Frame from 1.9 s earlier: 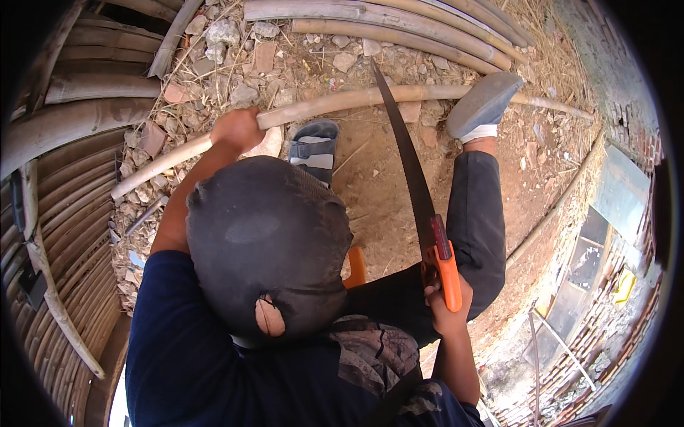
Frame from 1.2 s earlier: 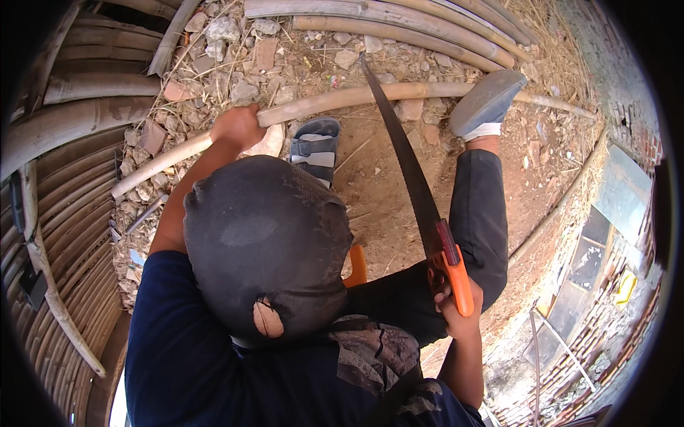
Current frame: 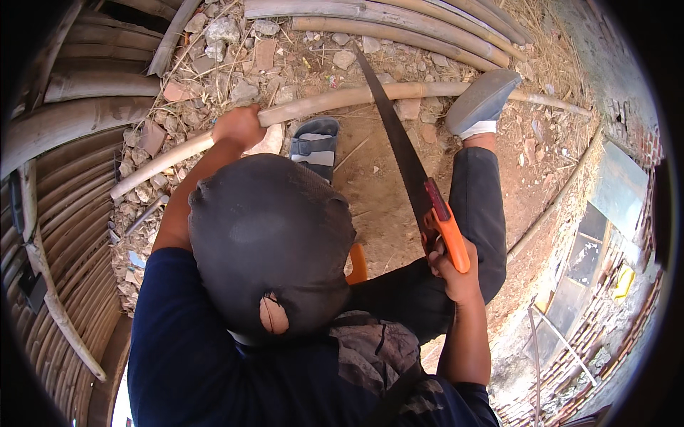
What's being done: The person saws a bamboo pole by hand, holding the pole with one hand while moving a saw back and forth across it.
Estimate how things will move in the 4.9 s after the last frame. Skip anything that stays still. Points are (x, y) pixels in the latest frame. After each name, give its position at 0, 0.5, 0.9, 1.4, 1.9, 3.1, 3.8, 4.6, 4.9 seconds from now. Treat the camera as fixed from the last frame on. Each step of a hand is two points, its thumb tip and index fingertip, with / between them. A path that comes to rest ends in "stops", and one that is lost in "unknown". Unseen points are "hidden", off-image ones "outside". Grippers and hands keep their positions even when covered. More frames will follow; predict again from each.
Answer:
hand saw with orange handle: (415, 179) (417, 174) (426, 158) (429, 168) (444, 189) (432, 196) (470, 185) (441, 195) (437, 191)
right hand: (433, 264)/(441, 263) (439, 262)/(445, 259) (462, 236)/(469, 237) (464, 247)/(474, 251) (474, 275)/(479, 273) (460, 291)/(468, 290) (476, 300)/(479, 298) (445, 301)/(454, 291) (443, 296)/(452, 286)

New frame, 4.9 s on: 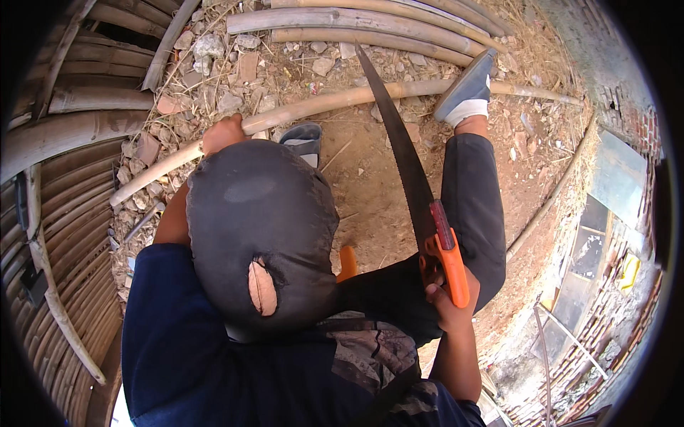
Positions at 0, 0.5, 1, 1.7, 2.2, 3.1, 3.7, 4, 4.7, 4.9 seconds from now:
hand saw with orange handle: (415, 184) (400, 185) (396, 180) (398, 180) (404, 176) (399, 173) (408, 194) (399, 187) (387, 163) (397, 174)
right hand: (427, 290)/(436, 280) (419, 281)/(425, 271) (417, 276)/(423, 267) (423, 272)/(422, 261) (430, 265)/(433, 257) (425, 262)/(427, 250) (436, 290)/(440, 282) (427, 284)/(429, 274) (409, 251)/(407, 240) (415, 250)/(412, 237)

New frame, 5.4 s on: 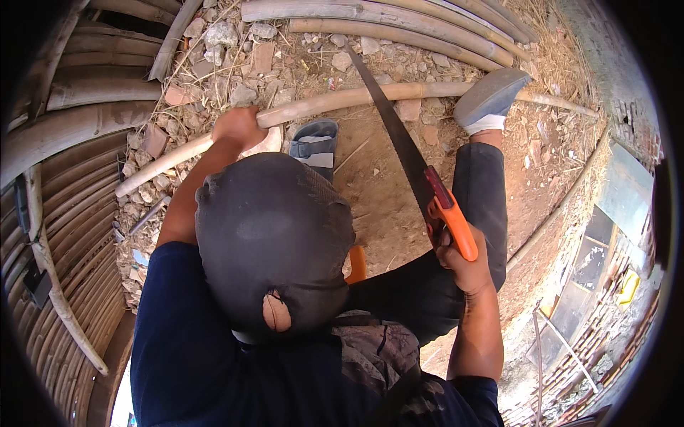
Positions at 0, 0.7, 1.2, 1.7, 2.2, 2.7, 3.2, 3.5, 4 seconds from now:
hand saw with orange handle: (415, 164) (439, 201) (420, 171) (422, 180) (432, 201) (423, 195) (404, 159) (422, 189) (443, 193)
right hand: (449, 264)/(451, 257) (454, 300)/(459, 295) (448, 274)/(447, 268) (450, 283)/(455, 275) (449, 296)/(452, 286) (434, 281)/(436, 272) (424, 257)/(425, 251) (429, 277)/(432, 270) (443, 290)/(447, 287)

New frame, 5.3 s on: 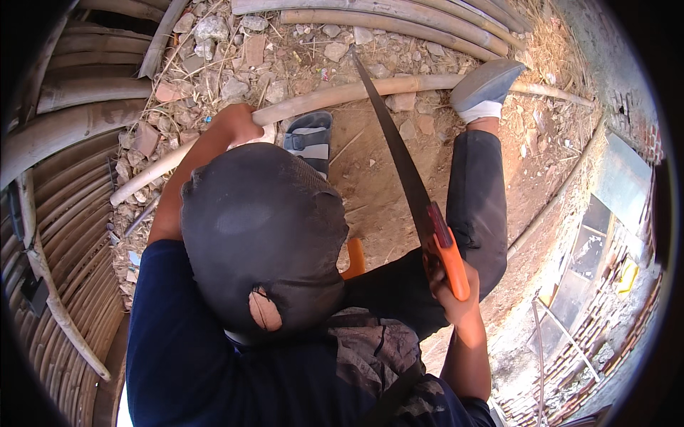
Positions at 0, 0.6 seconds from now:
hand saw with orange handle: (414, 187) (405, 170)
right hand: (428, 274)/(431, 269) (419, 262)/(423, 255)

